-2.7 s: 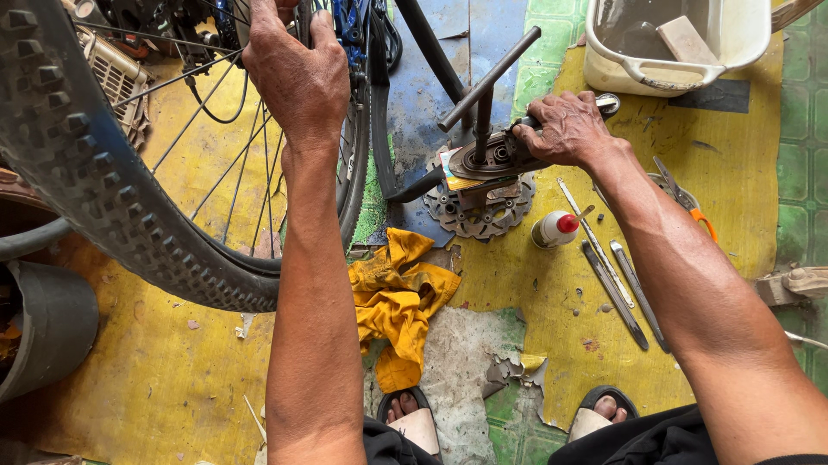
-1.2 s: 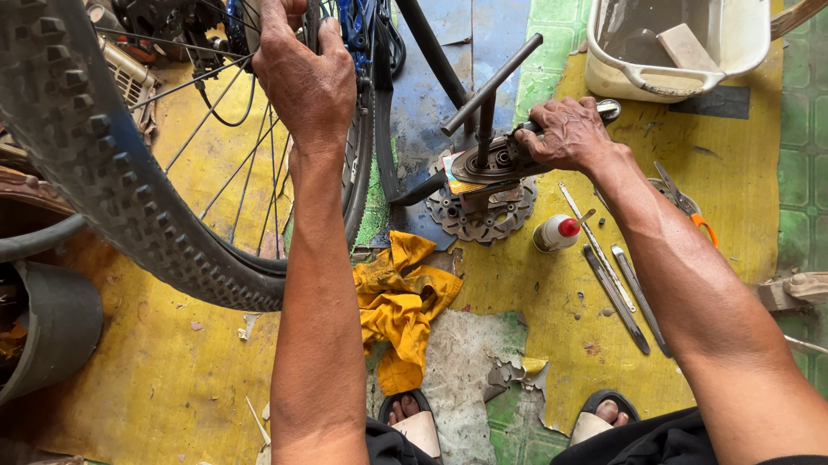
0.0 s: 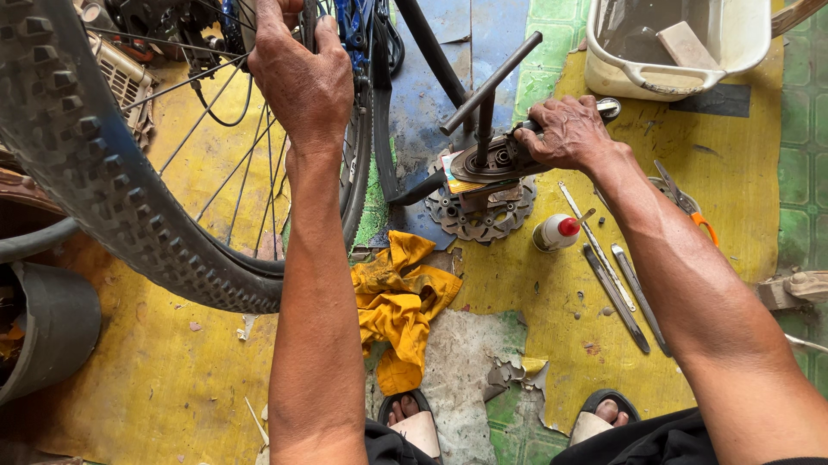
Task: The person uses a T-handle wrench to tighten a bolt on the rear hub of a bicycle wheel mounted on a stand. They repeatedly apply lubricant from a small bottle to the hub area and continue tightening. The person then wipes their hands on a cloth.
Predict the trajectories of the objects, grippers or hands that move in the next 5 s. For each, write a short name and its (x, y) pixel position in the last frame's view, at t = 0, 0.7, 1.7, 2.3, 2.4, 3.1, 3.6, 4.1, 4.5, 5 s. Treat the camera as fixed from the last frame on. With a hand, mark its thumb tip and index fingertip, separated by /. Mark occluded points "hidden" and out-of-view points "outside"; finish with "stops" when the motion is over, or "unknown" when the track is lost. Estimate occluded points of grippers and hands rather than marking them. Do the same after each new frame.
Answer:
left hand: (327, 16)/outside (326, 17)/outside (327, 16)/outside (327, 17)/outside (327, 17)/outside (326, 16)/outside (325, 17)/outside (329, 18)/outside (425, 23)/(396, 0) (467, 113)/(456, 121)

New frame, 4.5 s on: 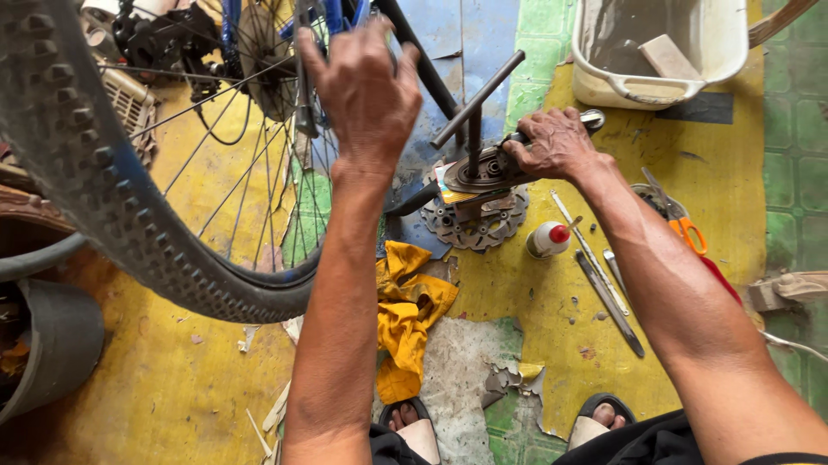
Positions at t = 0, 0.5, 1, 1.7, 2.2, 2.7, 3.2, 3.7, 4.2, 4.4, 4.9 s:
small white squeeze bottle with red cap: (549, 239) (549, 239) (549, 239) (549, 239) (550, 240) (540, 238) (555, 233) (561, 226) (566, 225) (567, 217) (543, 236)
left hand: (415, 42)/(387, 22) (459, 125)/(449, 133) (490, 103)/(469, 101) (492, 92)/(475, 106) (498, 96)/(485, 105) (499, 93)/(484, 103) (497, 93)/(484, 100) (499, 92)/(484, 99) (499, 91)/(485, 99) (488, 87)/(480, 85) (488, 90)/(478, 98)
right hand: (504, 145)/(523, 133) (520, 143)/(527, 123) (528, 150)/(525, 128) (590, 159)/(586, 158) (533, 266)/(545, 215) (523, 250)/(533, 222) (537, 240)/(545, 228) (542, 228)/(548, 222) (548, 235)/(552, 216) (557, 238)/(552, 198) (532, 259)/(536, 215)

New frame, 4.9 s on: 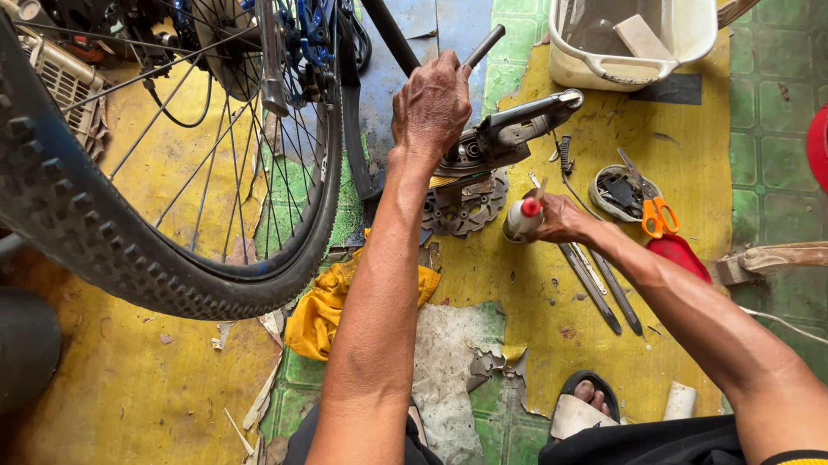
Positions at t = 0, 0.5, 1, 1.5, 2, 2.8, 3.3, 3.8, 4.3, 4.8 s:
left hand: (465, 70)/(455, 78) (465, 67)/(457, 80) (439, 92)/(431, 96) (431, 98)/(429, 94) (429, 92)/(429, 90) (455, 84)/(455, 53) (455, 85)/(453, 56) (455, 77)/(451, 63) (459, 82)/(450, 65) (463, 85)/(449, 66)
right hand: (512, 242)/(515, 198) (592, 84)/(592, 90) (515, 115)/(507, 103) (499, 124)/(493, 106) stops

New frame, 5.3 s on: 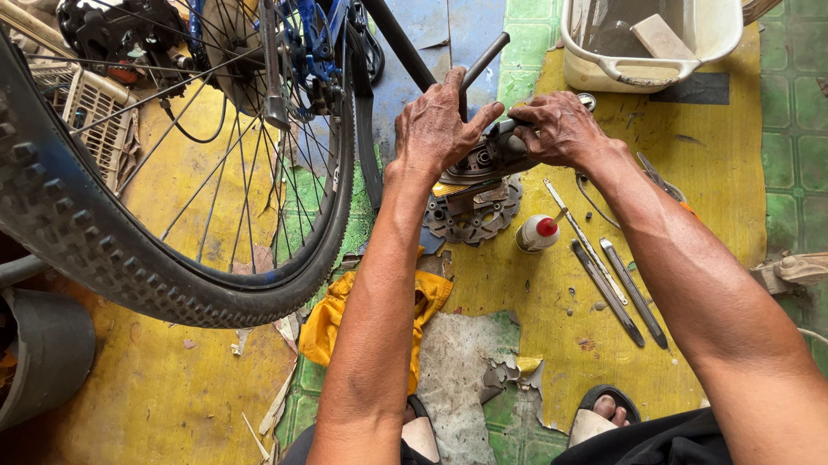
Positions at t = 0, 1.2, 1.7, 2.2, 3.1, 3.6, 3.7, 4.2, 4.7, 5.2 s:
left hand: (499, 110)/(460, 76) (502, 116)/(461, 75) (499, 118)/(461, 74) (494, 120)/(460, 74) stops

